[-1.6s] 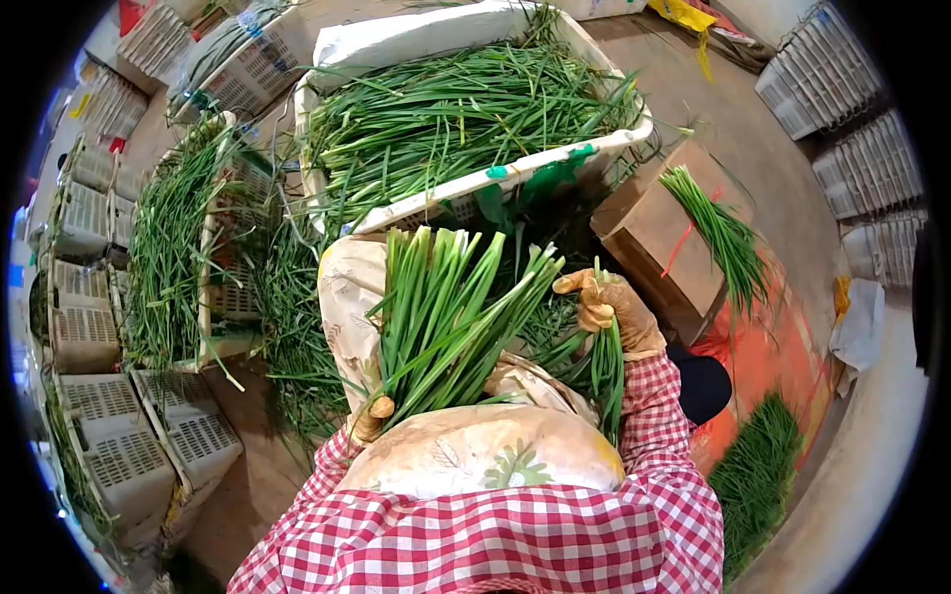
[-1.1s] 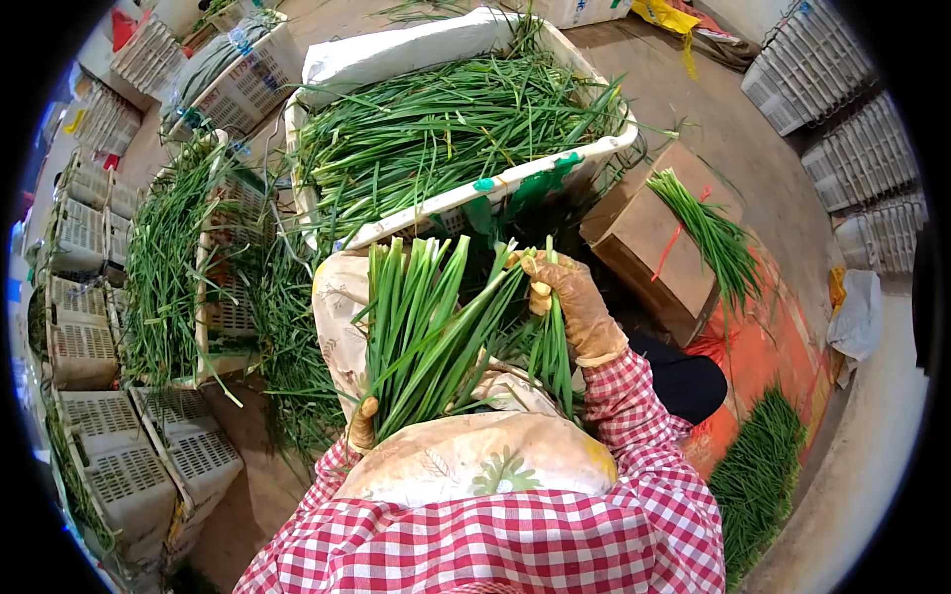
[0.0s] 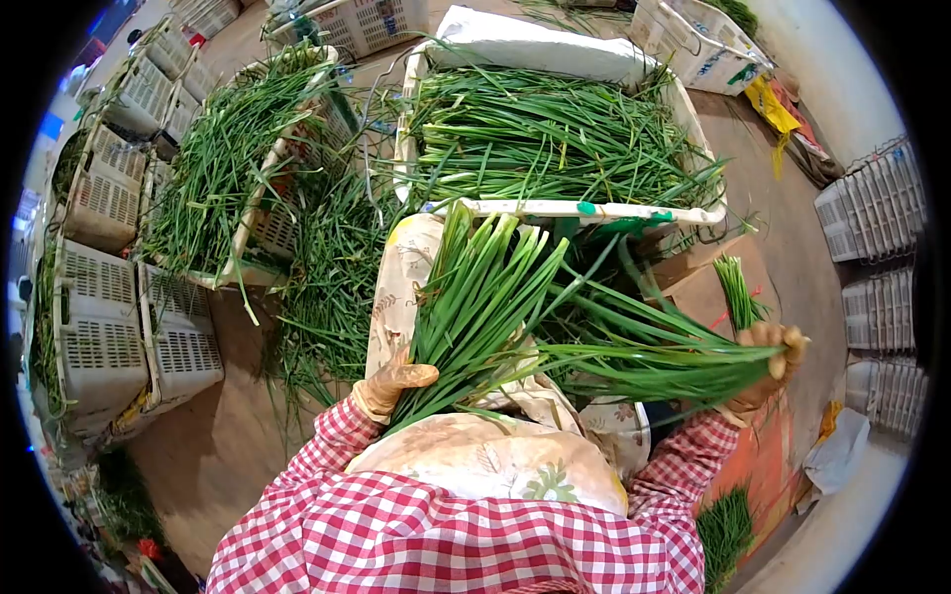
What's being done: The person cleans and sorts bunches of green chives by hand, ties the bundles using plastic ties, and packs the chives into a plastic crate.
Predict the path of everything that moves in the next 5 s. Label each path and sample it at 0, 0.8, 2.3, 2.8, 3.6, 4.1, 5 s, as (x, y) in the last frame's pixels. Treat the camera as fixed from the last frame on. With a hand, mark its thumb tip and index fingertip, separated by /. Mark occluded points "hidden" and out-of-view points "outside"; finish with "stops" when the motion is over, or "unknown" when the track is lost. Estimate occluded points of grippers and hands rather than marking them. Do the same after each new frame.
large bunch of green chives: (473, 312) (504, 330) (507, 321) (507, 339) (449, 334) (464, 337) (501, 362)
small handful of green chives: (676, 361) (642, 315) (551, 388) (588, 398) (677, 362) (577, 380) (585, 343)
left hand: (426, 373)/(441, 326) (473, 377)/(490, 355) (460, 346)/(479, 359) (464, 353)/(470, 354) (405, 350)/(444, 334) (418, 364)/(438, 332) (443, 374)/(463, 348)
right hand: (793, 339)/(780, 336) (551, 286)/(555, 272) (495, 353)/(491, 365) (574, 448)/(563, 450) (713, 321)/(714, 297) (560, 320)/(555, 329) (571, 327)/(567, 316)

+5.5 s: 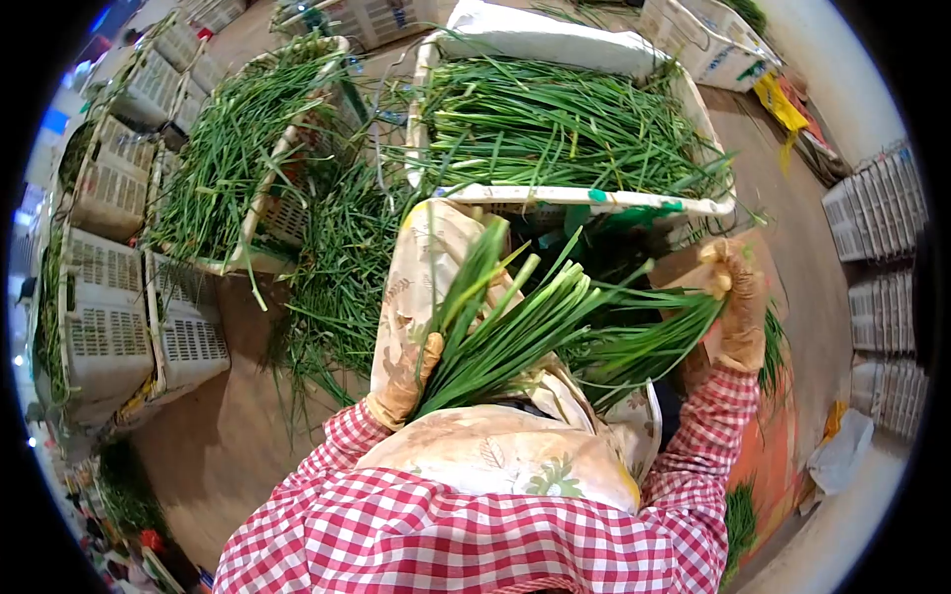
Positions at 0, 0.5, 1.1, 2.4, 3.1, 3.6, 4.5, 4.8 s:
large bunch of green chives: (498, 330) (497, 328) (503, 328) (484, 322) (430, 292) (454, 292) (538, 309) (567, 325)
small handful of green chives: (661, 339) (634, 282) (591, 363) (600, 321) (634, 367) (650, 326) hidden hidden
left hand: (428, 352)/(430, 326) (443, 350)/(455, 333) (427, 344)/(433, 325) (392, 335)/(426, 312) (345, 314)/(411, 295) (381, 330)/(431, 306) (485, 344)/(506, 332) (511, 351)/(527, 354)
right hand: (731, 244)/(715, 247) (544, 288)/(553, 247) (585, 433)/(566, 416) (551, 218)/(542, 225) (580, 304)/(571, 302) (667, 224)/(670, 237) (608, 257)/(583, 225) (620, 282)/(586, 211)

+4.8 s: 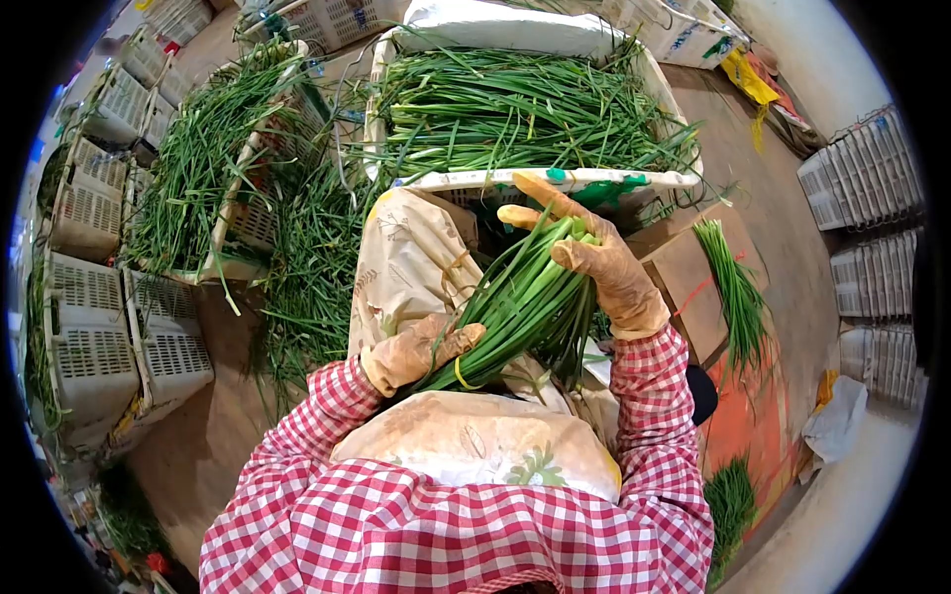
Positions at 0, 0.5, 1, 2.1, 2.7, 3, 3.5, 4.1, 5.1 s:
large bunch of green chives: (523, 300) (552, 301) (647, 335) (634, 293) hidden (627, 26) (831, 204) (857, 251) (712, 268)
left hand: (472, 332)/(490, 335) (502, 291)/(513, 265) (620, 237)/(625, 219) (700, 104)/(702, 110) outside/(699, 15) outside unknown
right hand: (565, 247)/(533, 184) (601, 226)/(575, 206) (706, 162)/(682, 118) (696, 136)/(676, 124) (769, 127)/(744, 97) (770, 190)/(747, 171) (827, 192)/(877, 149) (831, 270)/(846, 247) (702, 245)/(715, 218)

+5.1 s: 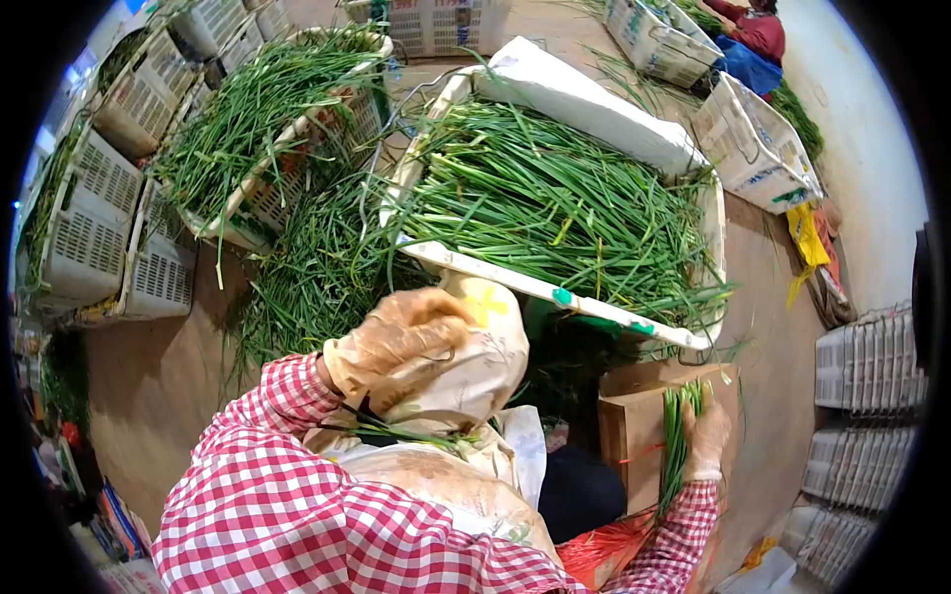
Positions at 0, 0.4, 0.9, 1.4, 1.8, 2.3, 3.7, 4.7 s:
stray chive leaves: hidden hidden hidden (414, 250) (310, 327) hidden hidden hidden
left hand: (462, 330)/(469, 325) (448, 230)/(445, 213) (268, 197)/(264, 192) (329, 252)/(346, 262) (372, 302)/(375, 341) (312, 334)/(302, 311) (385, 104)/(391, 107) (346, 249)/(331, 229)
right hand: (681, 410)/(706, 387) (578, 250)/(592, 226) (544, 230)/(528, 211) (374, 293)/(375, 277) (260, 428)/(251, 406) (489, 212)/(523, 156) (515, 178)/(532, 121) (518, 179)/(537, 140)

